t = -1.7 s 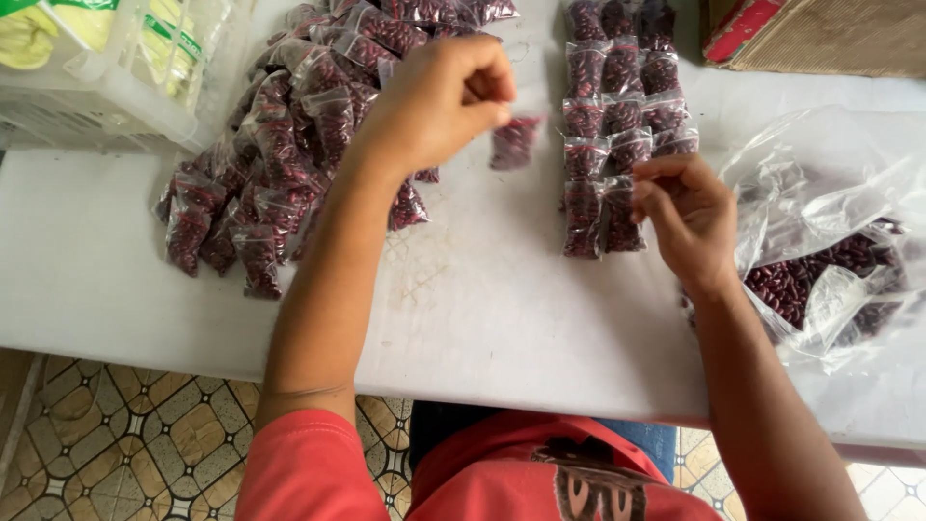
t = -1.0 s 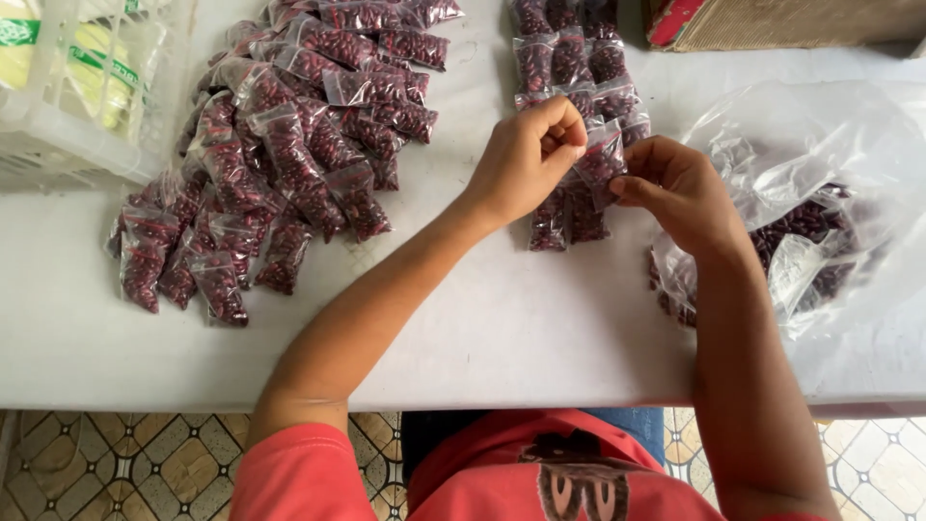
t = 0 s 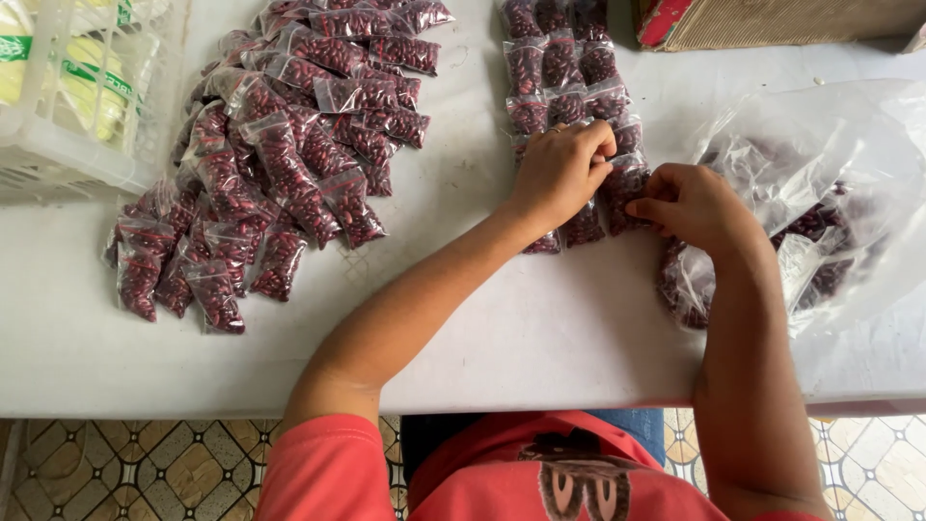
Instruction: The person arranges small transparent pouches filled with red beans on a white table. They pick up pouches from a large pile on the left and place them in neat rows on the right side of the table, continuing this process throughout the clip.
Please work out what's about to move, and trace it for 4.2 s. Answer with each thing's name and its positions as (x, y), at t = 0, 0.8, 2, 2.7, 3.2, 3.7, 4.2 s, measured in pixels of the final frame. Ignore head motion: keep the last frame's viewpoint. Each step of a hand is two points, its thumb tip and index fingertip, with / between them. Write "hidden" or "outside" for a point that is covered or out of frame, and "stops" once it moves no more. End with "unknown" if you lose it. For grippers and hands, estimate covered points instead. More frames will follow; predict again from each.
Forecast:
small pouch of red beans: (625, 192) (591, 187) stops
small pouch of red beans: hidden hidden (470, 73) (476, 6) (479, 21) (446, 18) (446, 18)
left hand: (606, 165)/(600, 157) (315, 83)/(295, 75) (500, 93)/(491, 58) (486, 23)/(474, 16) (484, 34)/(477, 39) (334, 17)/(336, 20) (348, 104)/(359, 111)
right hand: (637, 211)/(650, 210) (606, 172)/(625, 169) (517, 39)/(518, 43) outside (523, 9)/(512, 16) (399, 24)/(392, 31) (399, 137)/(410, 113)

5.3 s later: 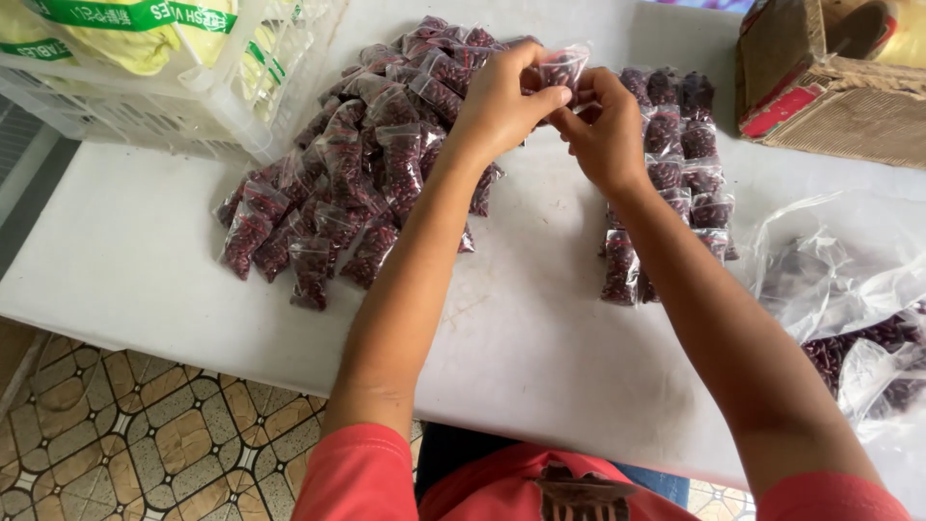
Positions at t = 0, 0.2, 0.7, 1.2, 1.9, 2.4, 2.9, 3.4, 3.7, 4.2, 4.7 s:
small pouch of red beans: (561, 74) (576, 74) (618, 83) (616, 113) (602, 109) (599, 116) (589, 121) stops
small pouch of red beans: hidden hidden hidden hidden hidden hidden hidden hidden hidden (494, 52) (556, 67)
left hand: (563, 92)/(556, 78) (573, 89)/(578, 58) (600, 103)/(602, 81) (606, 76)/(611, 75) (602, 71)/(599, 79) (595, 91)/(591, 97) (526, 61)/(529, 79) (453, 63)/(460, 60) (449, 59)/(450, 52) (466, 48)/(471, 54) (559, 38)/(553, 39)
right hand: (550, 105)/(566, 103) (566, 107)/(579, 95) (612, 85)/(619, 87) (635, 80)/(631, 83) (615, 78)/(616, 87) (620, 96)/(621, 103) (603, 75)/(600, 74) (530, 69)/(525, 76) (517, 76)/(513, 80) (524, 74)/(521, 73) (546, 87)/(552, 73)

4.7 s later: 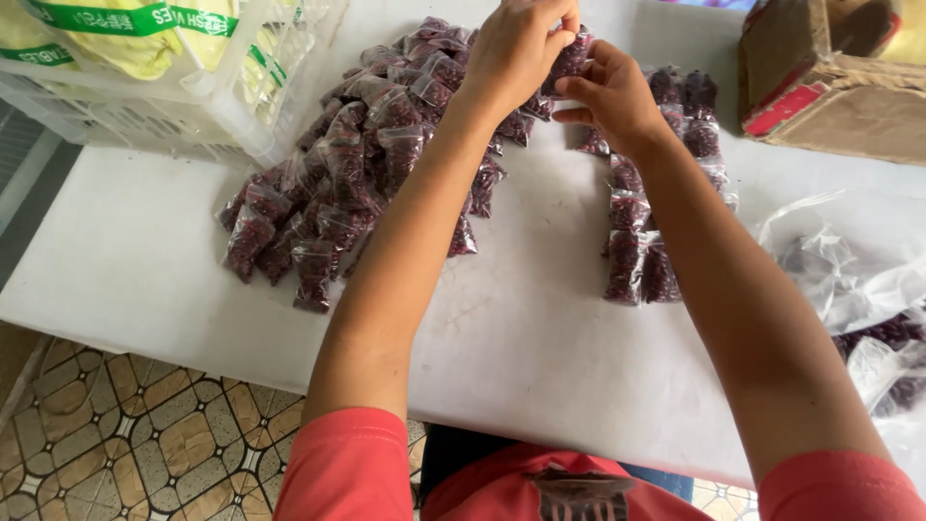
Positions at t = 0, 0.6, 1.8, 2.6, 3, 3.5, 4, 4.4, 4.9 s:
small pouch of red beans: (567, 61) (632, 84) (602, 156) stops
small pouch of red beans: (404, 156) (404, 156) (404, 156) (408, 150) (410, 147) (420, 133) (478, 123) (520, 126) (588, 148)
left hand: (568, 31)/(563, 32) (626, 74)/(627, 64) (602, 123)/(584, 138) (447, 119)/(432, 123) (414, 153)/(377, 169) (423, 151)/(399, 143) (469, 119)/(460, 121) (512, 101)/(504, 124) (586, 113)/(575, 129)
right hand: (556, 82)/(561, 68) (611, 104)/(624, 103) (635, 120)/(627, 130) (498, 130)/(501, 141) (424, 175)/(432, 182) (430, 166)/(437, 158) (487, 120)/(496, 133) (546, 101)/(539, 110) (607, 110)/(609, 121)

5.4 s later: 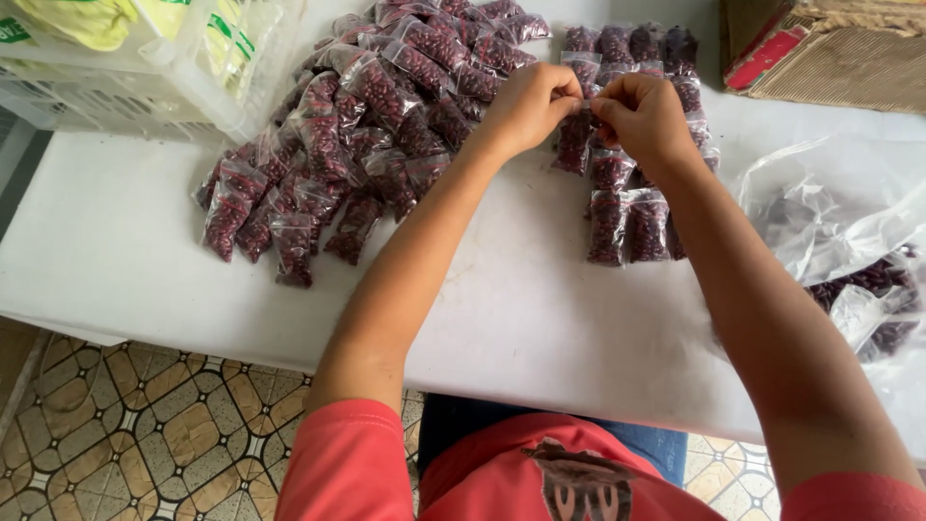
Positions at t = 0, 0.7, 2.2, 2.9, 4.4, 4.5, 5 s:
small pouch of red beans: (427, 175) (427, 175) (456, 146) (464, 141) (571, 181) (575, 172) (575, 172)
left hand: (581, 99)/(574, 111) (563, 120)/(562, 112) (440, 119)/(437, 122) (489, 151)/(474, 145) (572, 178)/(553, 158) (548, 169)/(535, 155) (367, 143)/(357, 149)
right hand: (594, 101)/(598, 113) (597, 113)/(592, 111) (455, 169)/(469, 171) (461, 166)/(471, 181) (596, 151)/(603, 142) (599, 145)/(607, 136) (451, 199)/(448, 201)

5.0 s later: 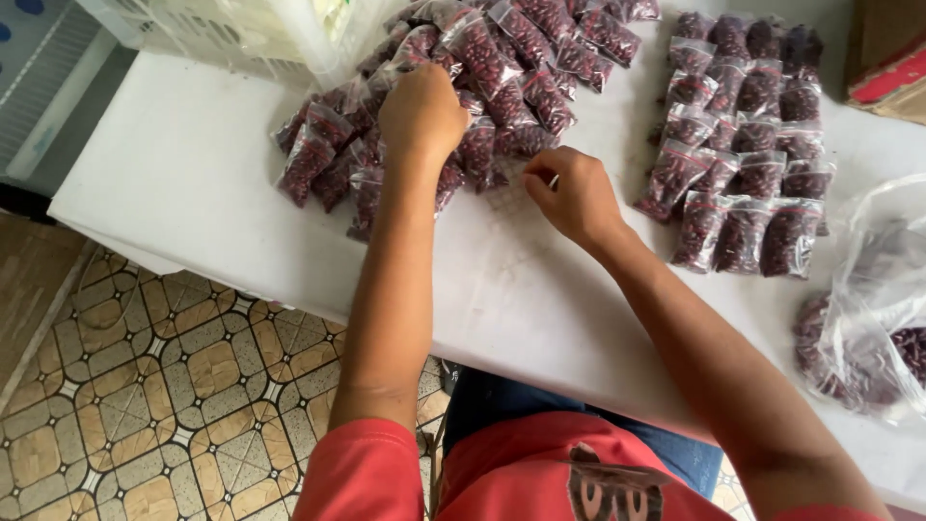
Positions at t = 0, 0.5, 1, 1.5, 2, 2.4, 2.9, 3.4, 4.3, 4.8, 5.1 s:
small pouch of red beans: hidden (486, 149) (536, 134) (559, 118) (587, 98) (662, 172) (668, 220) stops
small pouch of red beans: (476, 51) (476, 51) (476, 51) (476, 51) (476, 51) (476, 51) (476, 51) (476, 51) (474, 51) (490, 47) (521, 53)
left hand: (455, 111)/(444, 116) (470, 117)/(465, 127) (536, 107)/(529, 112) (559, 87)/(551, 89) (585, 110)/(571, 108) (656, 160)/(645, 166) (654, 198)/(651, 198) (624, 152)/(607, 154) (474, 53)/(449, 42) (490, 53)/(457, 38) (525, 62)/(517, 49)
right hand: (533, 181)/(530, 183) (527, 159)/(522, 156) (531, 157)/(539, 159) (544, 148)/(554, 148) (583, 120)/(591, 139) (689, 131)/(698, 148) (695, 191)/(695, 195) (681, 178)/(691, 173) (497, 76)/(505, 64) (506, 89)/(515, 74) (533, 89)/(544, 58)

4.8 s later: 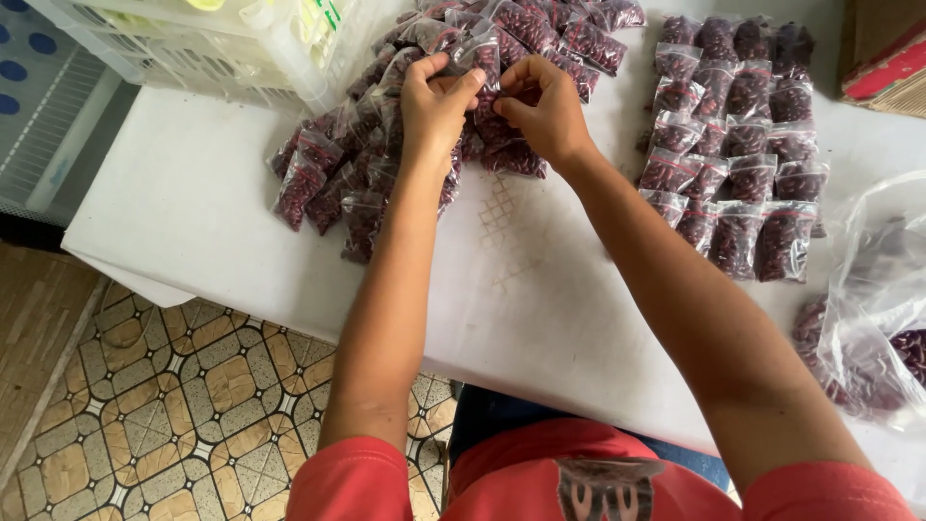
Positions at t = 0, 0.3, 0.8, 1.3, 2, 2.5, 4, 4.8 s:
small pouch of red beans: (479, 64) (508, 69) (602, 129) (652, 109) (713, 53) (713, 51) (610, 222) (609, 225)
left hand: (479, 70)/(447, 56) (513, 79)/(505, 66) (604, 127)/(599, 115) (646, 93)/(639, 100) (719, 21)/(712, 34) (716, 17)/(710, 27) (615, 188)/(601, 191) (600, 191)/(595, 198)
right hand: (498, 104)/(505, 90) (523, 105)/(532, 73) (604, 145)/(610, 134) (664, 117)/(666, 119) (739, 42)/(740, 54) (740, 26)/(745, 41) (640, 184)/(637, 190) (635, 185)/(629, 189)

